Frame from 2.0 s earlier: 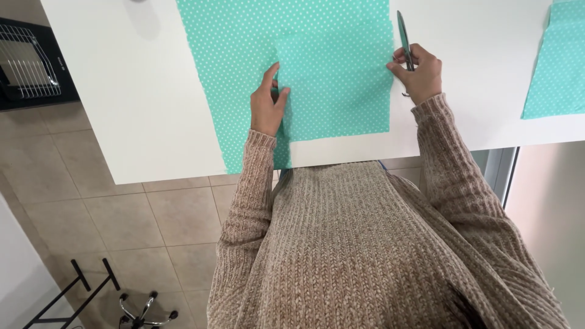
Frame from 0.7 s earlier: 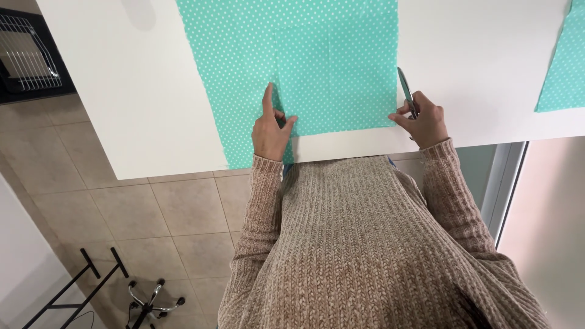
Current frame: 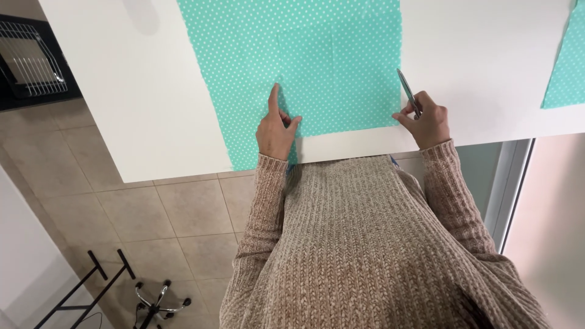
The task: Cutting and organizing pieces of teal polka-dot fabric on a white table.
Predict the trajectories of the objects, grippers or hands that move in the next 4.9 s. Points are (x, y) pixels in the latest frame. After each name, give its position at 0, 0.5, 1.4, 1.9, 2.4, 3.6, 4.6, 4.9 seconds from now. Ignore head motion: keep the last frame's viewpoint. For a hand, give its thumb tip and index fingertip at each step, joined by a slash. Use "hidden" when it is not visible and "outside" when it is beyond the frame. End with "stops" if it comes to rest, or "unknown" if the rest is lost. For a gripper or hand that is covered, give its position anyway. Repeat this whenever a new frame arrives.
metal scissors: (412, 101) (411, 101) (427, 96) (413, 107) (360, 146) (354, 144) (311, 167) (311, 165)
small teal polka-dot fabric square: (341, 77) (341, 77) (356, 79) (361, 80) stops
left hand: (298, 120)/(274, 85) (300, 120)/(277, 87) (308, 129)/(286, 105) (318, 144)/(303, 132) (314, 145)/(307, 147) (316, 148)/(311, 149) (292, 164)/(296, 154) (291, 166)/(295, 157)
right hand: (395, 116)/(408, 109) (395, 117)/(407, 109) (394, 128)/(401, 114) (399, 139)/(382, 128) (368, 164)/(362, 150) (355, 161)/(359, 152) (300, 178)/(303, 177) (300, 175)/(303, 176)

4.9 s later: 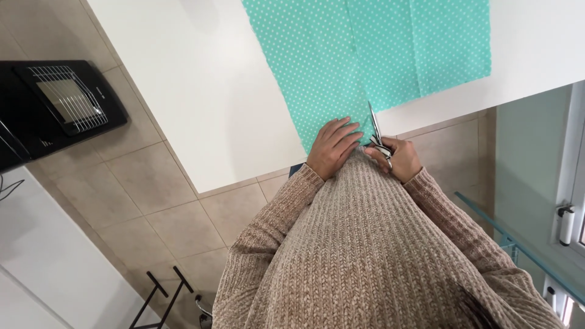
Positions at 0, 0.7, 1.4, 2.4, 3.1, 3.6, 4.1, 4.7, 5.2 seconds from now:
metal scissors: (378, 140) (378, 130) (378, 122) (379, 106) (377, 89) (378, 81) (379, 74) (376, 60) (374, 48)
left hand: (360, 142)/(364, 131) (357, 138)/(363, 131) (353, 141)/(361, 137) (356, 147)/(361, 145) (359, 149)/(362, 147) stops
right hand: (367, 152)/(370, 153) (367, 142)/(371, 150) (364, 135)/(373, 146) (367, 120)/(376, 132) (364, 101)/(368, 112) (366, 93)/(370, 104) (364, 87)/(370, 97) (362, 73)/(368, 86) (360, 60)/(367, 76)

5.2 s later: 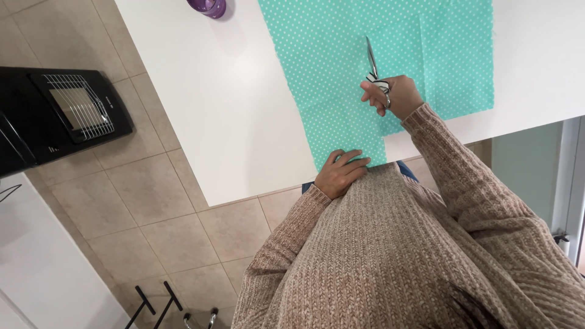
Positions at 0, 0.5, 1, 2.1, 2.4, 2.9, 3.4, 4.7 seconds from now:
metal scissors: (376, 75) (375, 69) (376, 73) (564, 23) outside outside outside outside
left hand: (366, 171)/(365, 170) (365, 172)/(365, 171) (365, 171)/(367, 169) (444, 106)/(453, 89) (469, 81)/(469, 70) (499, 46)/(476, 28) (501, 46)/(477, 27) (511, 41)/(496, 17)
right hand: (363, 85)/(369, 100) (363, 79)/(369, 93) (365, 83)/(369, 94) (564, 50)/(555, 34) outside/(582, 2) outside outside outside

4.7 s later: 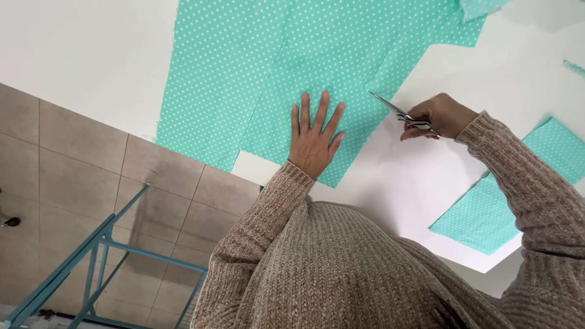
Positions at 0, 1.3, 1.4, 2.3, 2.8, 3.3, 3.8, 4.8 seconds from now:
metal scissors: (406, 117) (389, 111) (389, 111) (371, 98) (364, 91) (361, 86) (351, 82) (341, 72)
right hand: (407, 140)/(409, 132) (386, 133)/(394, 128) (386, 135)/(394, 130) (371, 124)/(379, 120) (364, 117)/(372, 112) (359, 112)/(371, 105) (348, 106)/(363, 102) (343, 96)/(350, 89)

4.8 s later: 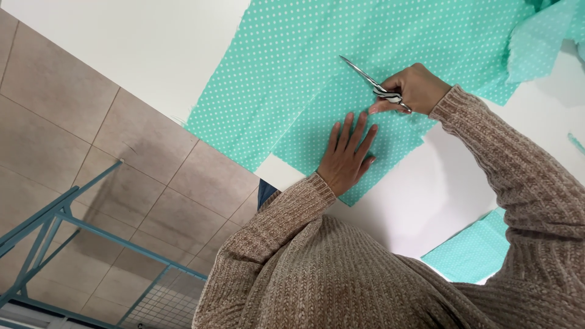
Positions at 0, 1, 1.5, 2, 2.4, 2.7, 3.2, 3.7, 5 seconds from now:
metal scissors: (379, 89) (339, 108) (276, 84) (272, 80) (272, 81) (275, 72) (263, 82) (274, 134) (271, 82)
left hand: (374, 153)/(377, 125) (275, 55)/(281, 20) (252, 49)/(264, 13) (249, 52)/(258, 17) (247, 52)/(259, 19) (246, 58)/(266, 28) (234, 73)/(244, 47) (231, 91)/(240, 67) (237, 65)/(233, 62)
right hand: (376, 112)/(384, 107) (324, 120)/(326, 132) (265, 83)/(259, 92) (255, 73)/(251, 89) (257, 77)/(254, 92) (259, 68)/(258, 83) (251, 80)/(249, 99) (268, 139)/(277, 129) (259, 73)/(252, 91)

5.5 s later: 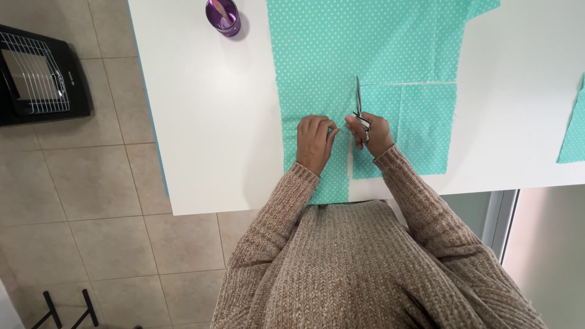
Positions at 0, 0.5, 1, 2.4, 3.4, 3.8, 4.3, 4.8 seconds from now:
metal scissors: (360, 115) (410, 131) (556, 136) (527, 66) outside outside outside outside
small teal polka-dot fabric square: (405, 130) (399, 128) (527, 131) outside stops
large teal polka-dot fabric sheet: (360, 46) (360, 46) (344, 34) (390, 62) (376, 52) (368, 47) (372, 54) (374, 54)
left hand: (338, 128)/(334, 128) (341, 130)/(337, 113) (343, 132)/(335, 107) (372, 87)/(375, 47) outside outside outside outside
right hand: (347, 117)/(352, 131) (391, 134)/(409, 124) (524, 144)/(557, 128) (503, 80)/(528, 67) outside outside (457, 16)/outside outside

